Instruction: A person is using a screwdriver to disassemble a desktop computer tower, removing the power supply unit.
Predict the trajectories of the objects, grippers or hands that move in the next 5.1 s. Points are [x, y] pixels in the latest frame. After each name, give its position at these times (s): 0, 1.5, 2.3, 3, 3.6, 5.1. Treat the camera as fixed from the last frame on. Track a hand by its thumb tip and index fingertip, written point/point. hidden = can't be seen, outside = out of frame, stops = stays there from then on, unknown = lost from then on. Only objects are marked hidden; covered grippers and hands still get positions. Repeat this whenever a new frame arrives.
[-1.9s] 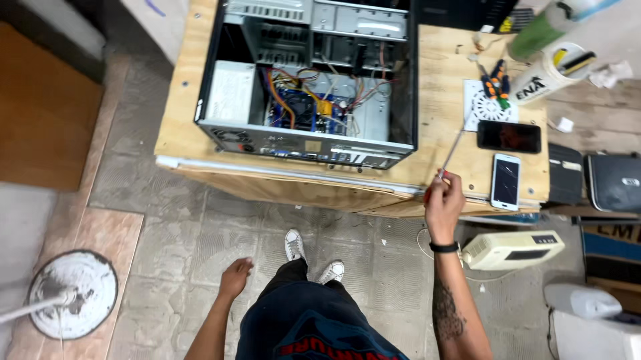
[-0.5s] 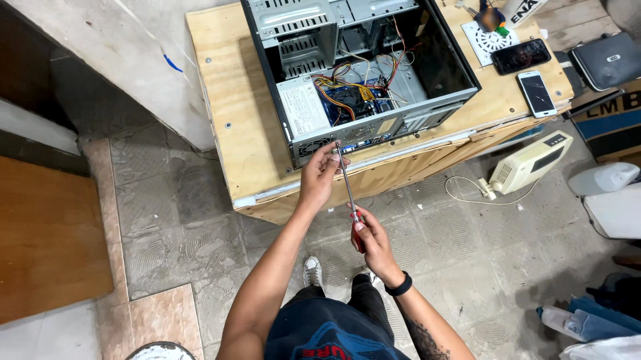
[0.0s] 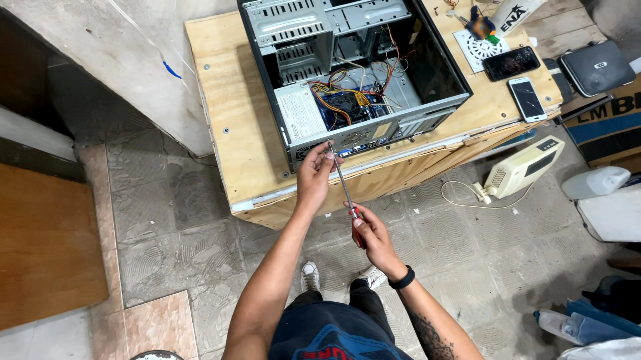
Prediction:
red-handled screwdriver: [347, 195] [344, 196] [349, 211] [353, 212] [361, 209] [376, 204]
left hand: [331, 155]/[333, 141] [328, 153]/[335, 141] [329, 141]/[333, 141] [326, 144]/[328, 146] [327, 141]/[326, 144] [324, 139]/[327, 147]
right hand: [356, 222]/[347, 202] [354, 230]/[348, 213] [361, 242]/[354, 224] [369, 243]/[361, 226] [380, 238]/[370, 222] [395, 232]/[384, 219]

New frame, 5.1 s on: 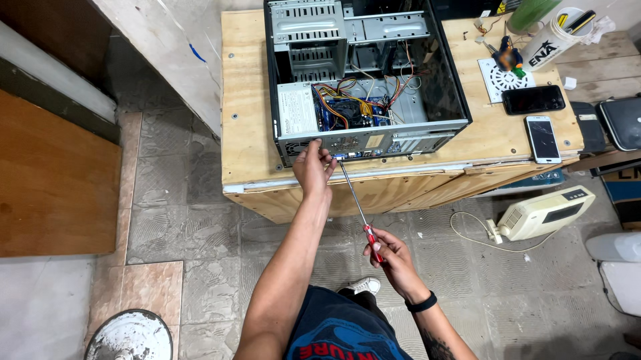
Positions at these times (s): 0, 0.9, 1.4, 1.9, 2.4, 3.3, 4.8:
red-handled screwdriver: [362, 214] [359, 211] [360, 211] [367, 212] [408, 217] [504, 175] [473, 47]
small metal screw: hidden hidden hidden [322, 154] [380, 190] hidden hidden
left hand: [320, 141]/[320, 148] [316, 144]/[321, 144] [316, 141]/[322, 142] [315, 150]/[324, 150] [380, 187]/[386, 192] [357, 234]/[360, 233] [345, 226]/[340, 232]
right hand: [373, 244]/[366, 229] [371, 242]/[364, 227] [372, 240]/[366, 225] [376, 239]/[365, 228] [389, 206]/[395, 192] [481, 168]/[480, 167] [476, 66]/[473, 66]

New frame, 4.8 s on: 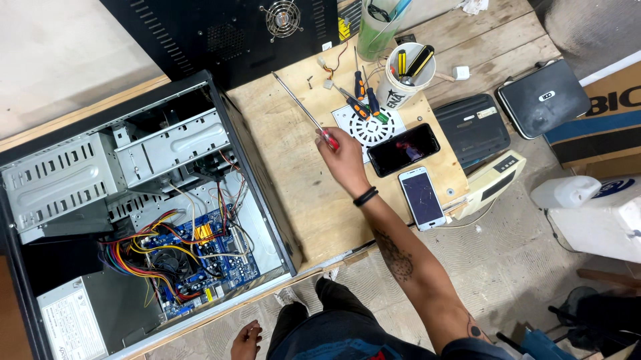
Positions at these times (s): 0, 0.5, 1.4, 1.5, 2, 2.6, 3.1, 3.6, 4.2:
red-handled screwdriver: [309, 115] [328, 204] outside outside outside outside outside outside outside
small metal screw: hidden hidden hidden hidden hidden hidden [128, 319] [128, 319] [118, 331]
left hand: [258, 319]/[258, 320] [245, 328]/[248, 327] outside outside outside [103, 295]/[89, 257] [121, 286]/[104, 250] [117, 287]/[90, 259] [118, 287]/[91, 256]
right hand: [319, 139]/[318, 135] [333, 247]/[332, 230] outside outside outside outside outside outside outside

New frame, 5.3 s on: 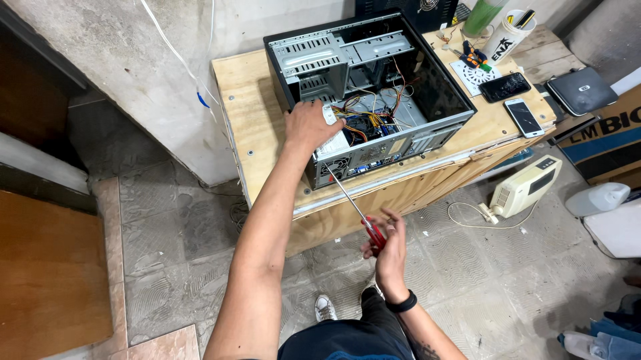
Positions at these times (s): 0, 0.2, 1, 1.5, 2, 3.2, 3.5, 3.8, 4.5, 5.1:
red-handled screwdriver: [357, 208] [348, 217] [344, 217] [345, 221] [348, 217] [341, 216] [349, 215] stops
right hand: [389, 227]/[385, 213] [361, 230]/[340, 230] [341, 221]/[345, 241] [350, 233]/[339, 232] [351, 220]/[340, 238] [344, 241]/[343, 231] [352, 220]/[338, 226] [359, 220]/[348, 227] [360, 212]/[344, 223] [345, 226]/[342, 220]

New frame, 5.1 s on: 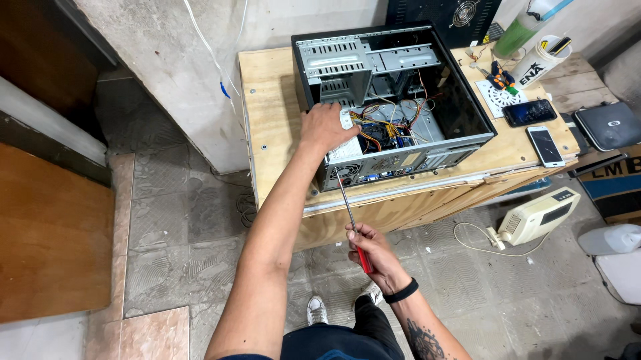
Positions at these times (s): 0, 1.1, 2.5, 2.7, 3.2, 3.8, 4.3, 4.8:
left hand: [361, 127]/[341, 112] [362, 127]/[339, 109] [361, 126]/[339, 111] [361, 126]/[339, 111] [361, 126]/[339, 110] [360, 126]/[338, 109] [358, 123]/[341, 110] [333, 128]/[338, 123]
right hand: [347, 233]/[345, 226] [349, 236]/[340, 226] [352, 240]/[343, 247] [344, 243]/[342, 244] [360, 237]/[343, 244] [349, 233]/[358, 237] [358, 233]/[359, 234] [358, 232]/[360, 232]

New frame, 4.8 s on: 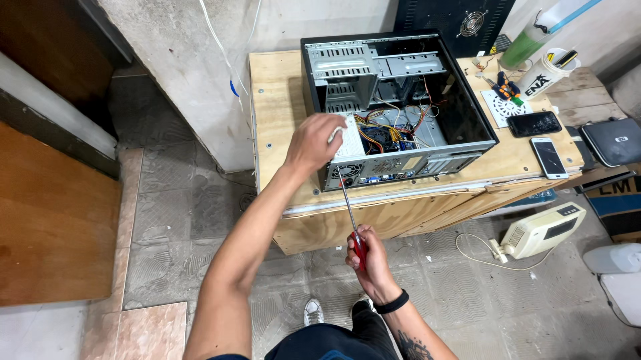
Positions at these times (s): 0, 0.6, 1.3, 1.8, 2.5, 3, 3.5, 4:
red-handled screwdriver: [353, 221] [354, 222] [368, 235] [374, 241] [412, 216] [439, 214] [482, 208] [554, 144]
small metal screw: [338, 169] [340, 171] hidden hidden [387, 219] [422, 231] hidden hidden
left hand: [338, 129]/[343, 124] [335, 169]/[336, 168] [340, 164]/[334, 164] [342, 166]/[332, 164] [390, 221]/[382, 210] [421, 234]/[422, 224] [439, 253]/[437, 234] [367, 280]/[355, 280]
right hand: [358, 233]/[360, 233] [360, 231]/[361, 232] [374, 242]/[374, 241] [380, 250]/[380, 250] [396, 232]/[396, 229] [426, 236]/[427, 235] [472, 225]/[468, 234] [541, 156]/[533, 161]

